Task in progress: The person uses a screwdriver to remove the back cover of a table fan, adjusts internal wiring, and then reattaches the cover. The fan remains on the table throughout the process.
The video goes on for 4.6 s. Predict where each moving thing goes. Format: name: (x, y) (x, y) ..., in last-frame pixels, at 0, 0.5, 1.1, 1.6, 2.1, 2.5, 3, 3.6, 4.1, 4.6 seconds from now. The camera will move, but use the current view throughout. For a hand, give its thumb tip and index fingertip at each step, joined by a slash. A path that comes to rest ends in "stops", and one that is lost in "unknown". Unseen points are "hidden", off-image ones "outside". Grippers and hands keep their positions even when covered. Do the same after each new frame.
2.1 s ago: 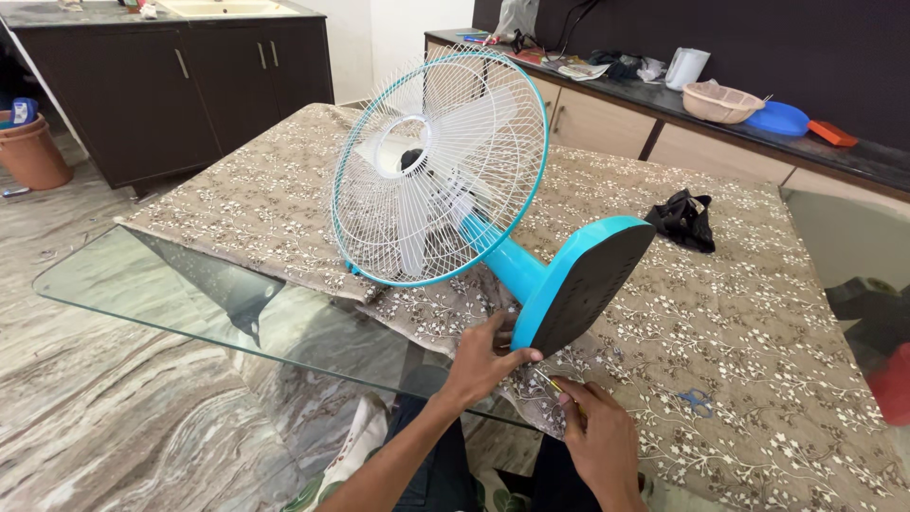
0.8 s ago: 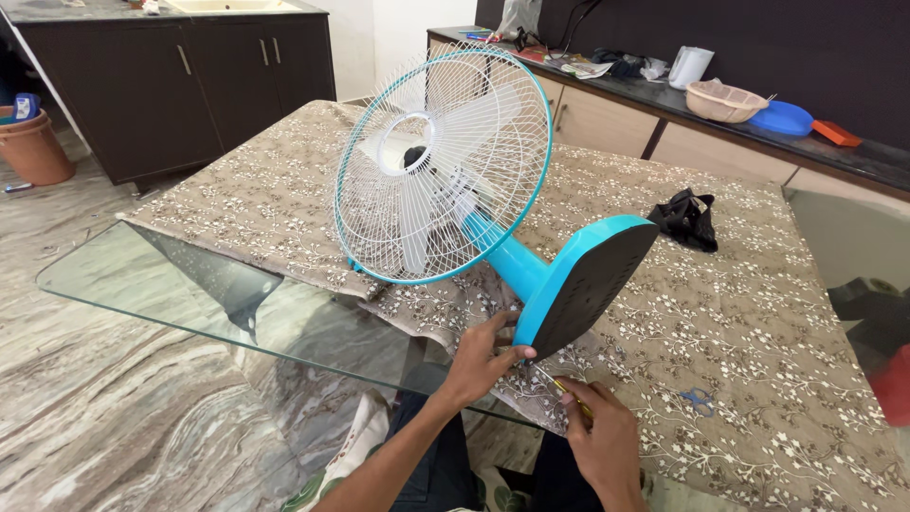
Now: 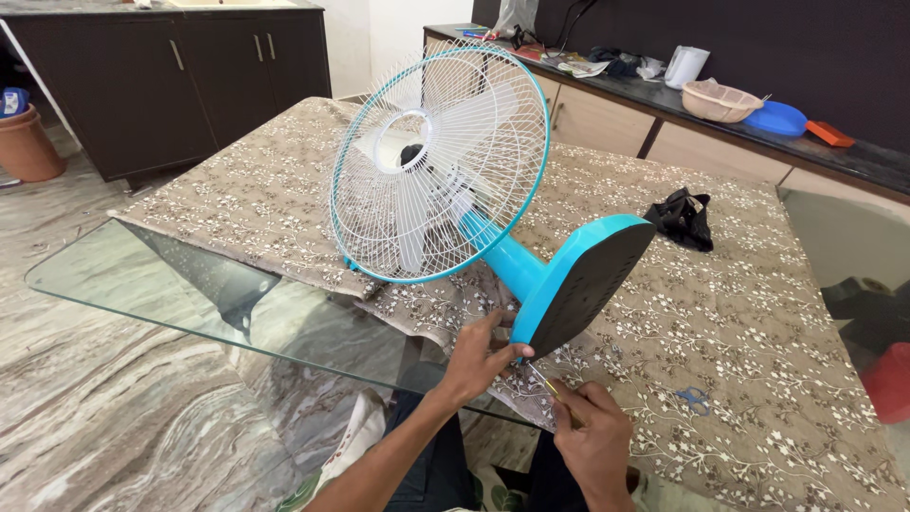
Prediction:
yellow-handled screwdriver: (555, 390) (556, 385) (564, 391) (569, 391) (569, 391) (568, 392) (569, 392) (568, 376) (563, 368) (561, 367)
right hand: (554, 402)/(555, 377) (565, 382)/(570, 378) (550, 392)/(574, 381) (562, 395)/(567, 384) (567, 386)/(565, 384) (551, 396)/(566, 375) (561, 393)/(565, 381) (555, 377)/(559, 381) (537, 370)/(543, 361) (536, 366)/(543, 365)

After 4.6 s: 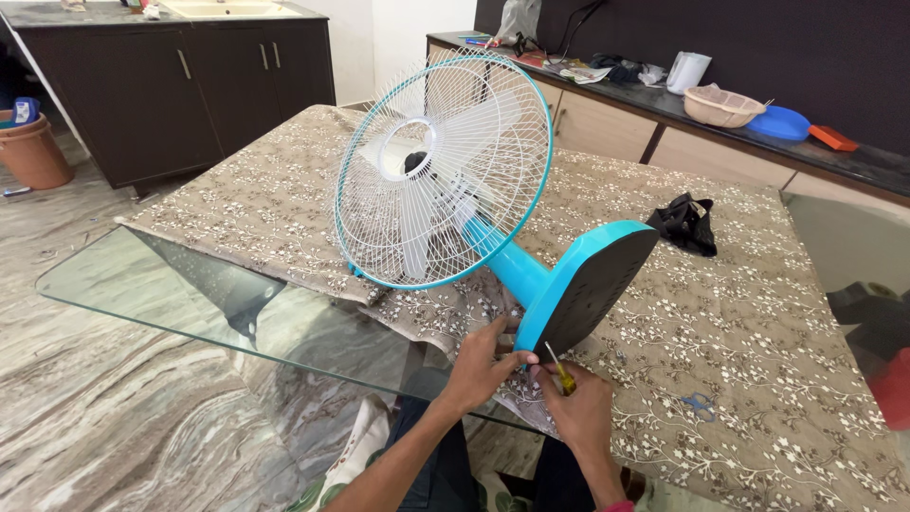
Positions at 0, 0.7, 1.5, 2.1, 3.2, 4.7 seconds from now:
yellow-handled screwdriver: (562, 371) (561, 371) (567, 375) (662, 347) (665, 234) (769, 425)
black fan base cover: (594, 294) (594, 294) (594, 294) (594, 294) (581, 295) (636, 442)
left hand: (541, 357)/(522, 324) (540, 357)/(522, 325) (540, 357)/(521, 324) (539, 357)/(519, 322) (537, 357)/(513, 320) (515, 401)/(517, 408)
right hand: (537, 370)/(544, 369) (534, 373)/(539, 371) (545, 383)/(546, 375) (645, 356)/(651, 354) (610, 280)/(651, 228) (753, 401)/(744, 440)

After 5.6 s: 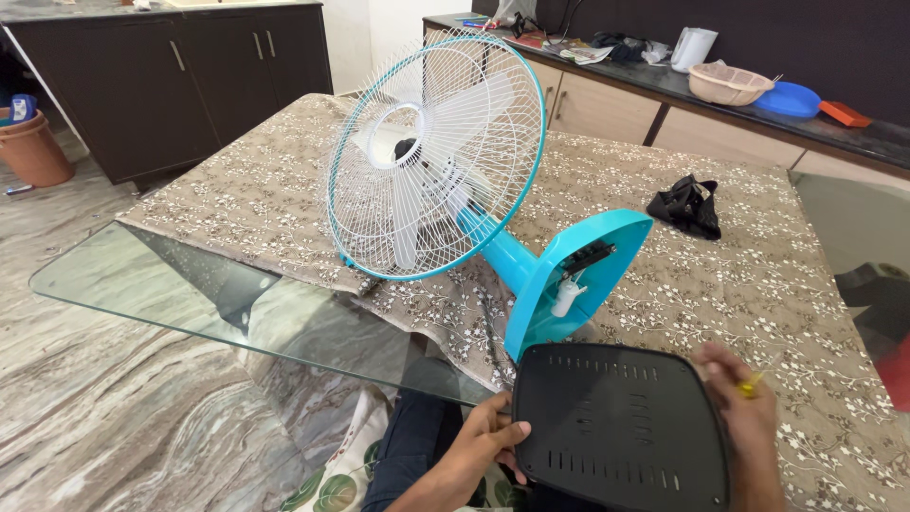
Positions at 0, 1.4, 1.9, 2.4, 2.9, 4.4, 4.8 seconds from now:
yellow-handled screwdriver: (751, 384) (621, 286) (619, 295) (611, 304) (594, 305) (593, 300) (594, 298)
black fan base cover: (619, 425) (597, 415) (609, 422) stops
left hand: (529, 422)/(535, 409) (528, 407)/(513, 383) (544, 379)/(534, 361) (577, 316)/(574, 286) (560, 298)/(558, 292) (541, 306)/(546, 289) (539, 307)/(550, 279)
right hand: (715, 365)/(712, 342) (599, 290)/(600, 281) (594, 284)/(596, 280) (589, 290)/(595, 283) (572, 300)/(576, 290) (563, 285)/(565, 287) (565, 287)/(565, 286)

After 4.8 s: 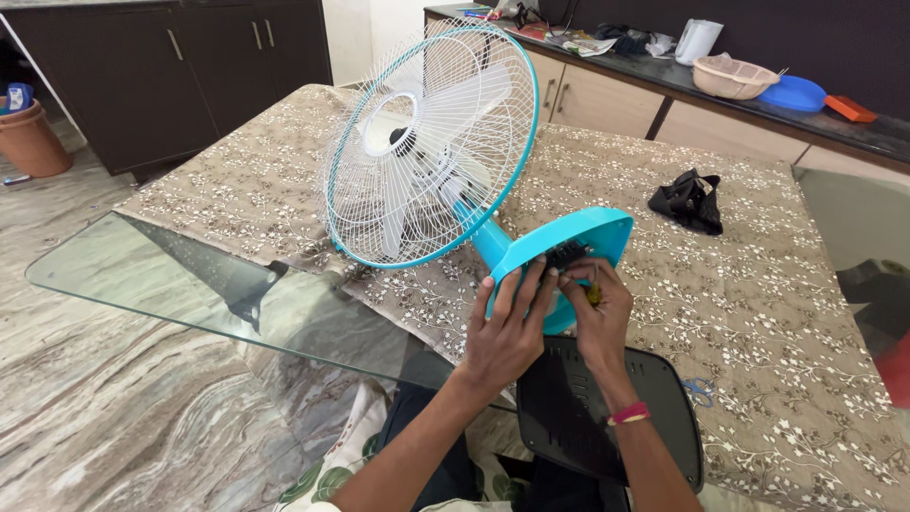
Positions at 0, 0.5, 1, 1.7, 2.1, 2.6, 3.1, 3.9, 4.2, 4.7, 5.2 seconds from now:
yellow-handled screwdriver: (594, 290) (596, 288) (596, 284) (602, 282) (604, 287) (567, 301) (557, 302) (565, 314) (572, 308) stops
left hand: (539, 299)/(550, 271) (530, 301)/(551, 272) (525, 304)/(550, 273) (523, 304)/(549, 271) (518, 309)/(544, 276) (518, 318)/(535, 301) (522, 318)/(538, 296) (536, 283)/(538, 266) (536, 284)/(536, 268) (539, 282)/(535, 267) (544, 284)/(534, 269)
right hand: (565, 279)/(565, 278) (570, 276)/(566, 277) (567, 274)/(563, 279) (564, 271)/(563, 269) (570, 280)/(568, 272) (545, 293)/(555, 279) (550, 297)/(551, 277) (547, 293)/(552, 286) stops

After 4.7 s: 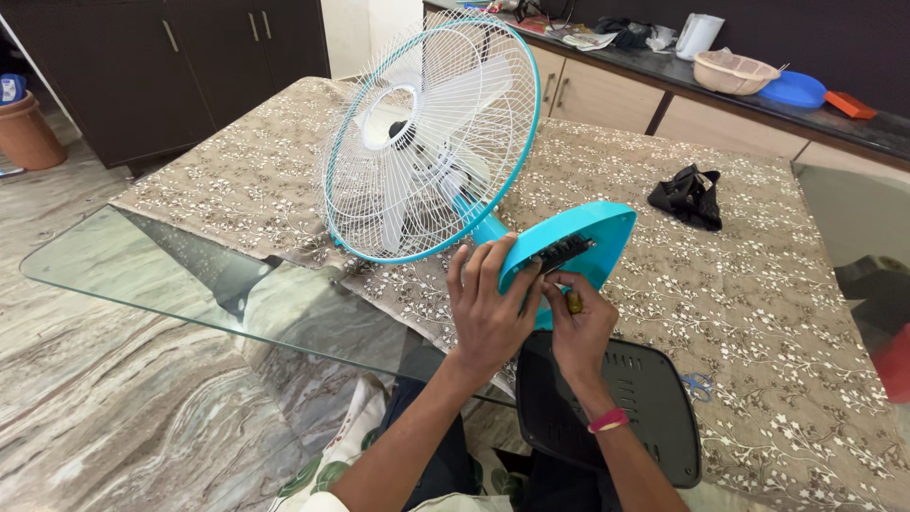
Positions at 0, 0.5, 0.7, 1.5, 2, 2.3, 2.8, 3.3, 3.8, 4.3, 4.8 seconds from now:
yellow-handled screwdriver: (572, 300) (569, 300) (572, 302) (584, 297) (584, 296) (589, 293) (593, 293) (592, 296) (589, 303) (579, 297) (580, 296)
right hand: (548, 282)/(547, 278) (551, 285)/(550, 279) (552, 284)/(550, 278) (551, 275)/(580, 290) (550, 274)/(578, 288) (552, 272)/(582, 285) (554, 270)/(587, 284) (550, 270)/(580, 285) (545, 280)/(567, 282) (543, 280)/(552, 274) (553, 277)/(558, 275)

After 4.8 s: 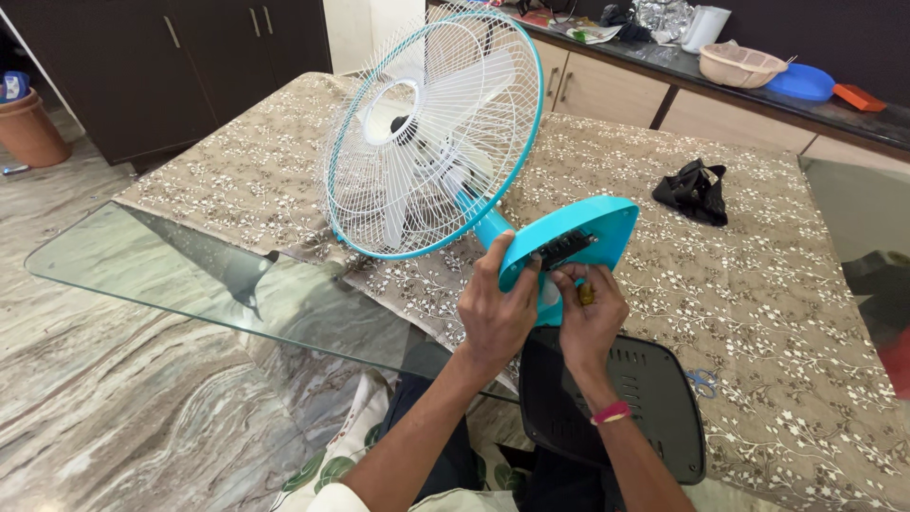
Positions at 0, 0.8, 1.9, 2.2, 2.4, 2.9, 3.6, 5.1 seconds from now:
yellow-handled screwdriver: (584, 293) (578, 288) (589, 301) (591, 300) (593, 299) (594, 296) (598, 293) (666, 302)
left hand: (529, 269)/(535, 258) (531, 271)/(535, 255) (528, 273)/(536, 256) (528, 274)/(536, 256) (531, 272)/(536, 257) (530, 273)/(535, 256) (538, 275)/(536, 258) (545, 284)/(539, 258)
right hand: (557, 273)/(562, 271) (564, 269)/(570, 261) (562, 272)/(572, 266) (567, 273)/(569, 267) (566, 271)/(571, 267) (564, 265)/(594, 279) (564, 263)/(600, 284) (639, 306)/(654, 304)

